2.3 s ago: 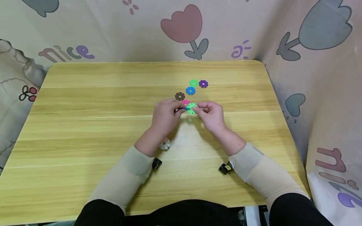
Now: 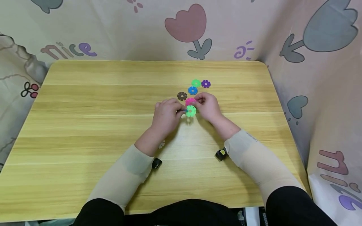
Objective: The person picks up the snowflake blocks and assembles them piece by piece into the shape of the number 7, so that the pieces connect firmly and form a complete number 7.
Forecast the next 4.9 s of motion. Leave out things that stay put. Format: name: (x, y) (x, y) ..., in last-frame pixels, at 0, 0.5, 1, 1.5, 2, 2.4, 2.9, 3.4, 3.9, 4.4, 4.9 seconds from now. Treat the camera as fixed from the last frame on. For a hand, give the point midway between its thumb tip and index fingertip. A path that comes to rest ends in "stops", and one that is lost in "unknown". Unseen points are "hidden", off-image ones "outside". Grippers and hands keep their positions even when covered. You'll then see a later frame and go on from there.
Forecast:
multicolored snowflake block chain: (187, 111) (187, 110) (186, 109) (186, 109) (187, 109) (187, 109) (190, 110) (189, 110) (156, 113) (154, 114) (153, 114)
pink snowflake block: (191, 102) (198, 102) (201, 105) (199, 107) (199, 107) (200, 108) (202, 109) (201, 110) (196, 110) (192, 112) (191, 112)
left hand: (182, 111) (181, 110) (180, 109) (181, 109) (181, 109) (181, 109) (185, 108) (184, 109) (190, 110) (186, 111) (185, 111)
right hand: (190, 101) (197, 101) (201, 104) (199, 106) (198, 107) (198, 108) (195, 110) (195, 112) (190, 111) (193, 110) (206, 87)

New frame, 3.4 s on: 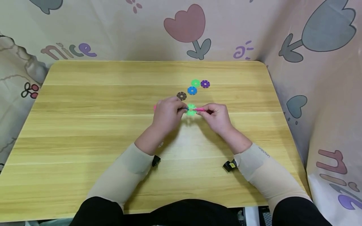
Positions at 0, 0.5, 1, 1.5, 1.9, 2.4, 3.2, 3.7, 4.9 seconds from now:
multicolored snowflake block chain: (188, 110) (156, 112) (153, 114) stops
pink snowflake block: (200, 110) (195, 110) (191, 112) (191, 112) (191, 112) (190, 112) (189, 111) (188, 110) (188, 109)
purple snowflake block: (205, 83) (205, 83) (205, 83) (205, 83) (205, 83) (204, 84) (205, 92) (200, 101) (198, 108)
right hand: (194, 112) (189, 111) (193, 110) (205, 87) (204, 81) (203, 82) (204, 89) (199, 99) (197, 106)

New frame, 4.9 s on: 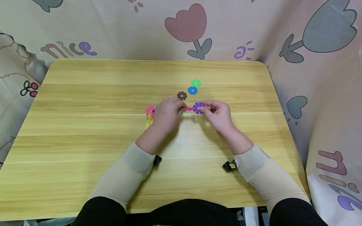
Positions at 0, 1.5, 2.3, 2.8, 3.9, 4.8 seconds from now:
purple snowflake block: (199, 108) (195, 107) (192, 108) (189, 109) (187, 109) (187, 111)
right hand: (198, 106) (194, 106) (199, 96) (182, 91) (179, 94) (178, 101)

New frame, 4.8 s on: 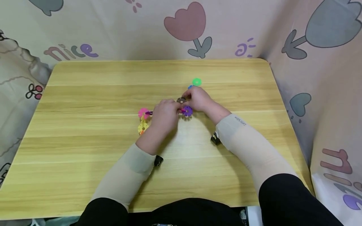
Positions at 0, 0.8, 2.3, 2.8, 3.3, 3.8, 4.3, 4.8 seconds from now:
brown snowflake block: (182, 100) (194, 102) (199, 107) (198, 105) (193, 107) (190, 108) stops
left hand: (177, 109) (177, 109) (180, 106) (184, 105) (187, 107) stops
right hand: (179, 101) (194, 101) (199, 107) (197, 106) (191, 108) (195, 93) (196, 80) (194, 79)

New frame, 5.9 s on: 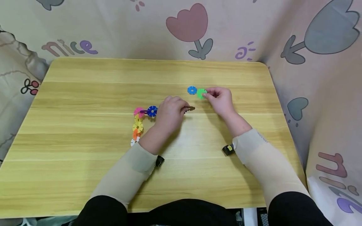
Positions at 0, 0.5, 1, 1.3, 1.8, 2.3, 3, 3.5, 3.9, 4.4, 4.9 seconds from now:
brown snowflake block: (191, 109) (191, 107) (189, 106) (189, 107) (190, 106) (189, 105) (185, 104) (186, 105) stops
green snowflake block: (202, 94) (203, 101) (201, 104) (198, 105) (198, 105) (197, 105) (192, 103) (193, 105) stops
right hand: (201, 92) (201, 99) (199, 103) (197, 103) (197, 104) (195, 104) (196, 92) (192, 86) (189, 88) (190, 88) (194, 88)

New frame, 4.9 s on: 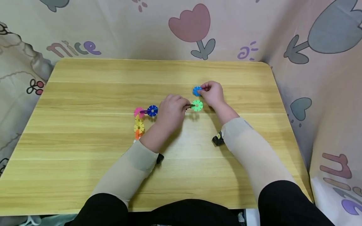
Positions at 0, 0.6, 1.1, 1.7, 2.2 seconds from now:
light blue snowflake block: (197, 91) (204, 98) stops
right hand: (196, 88) (204, 96) (207, 101) stops

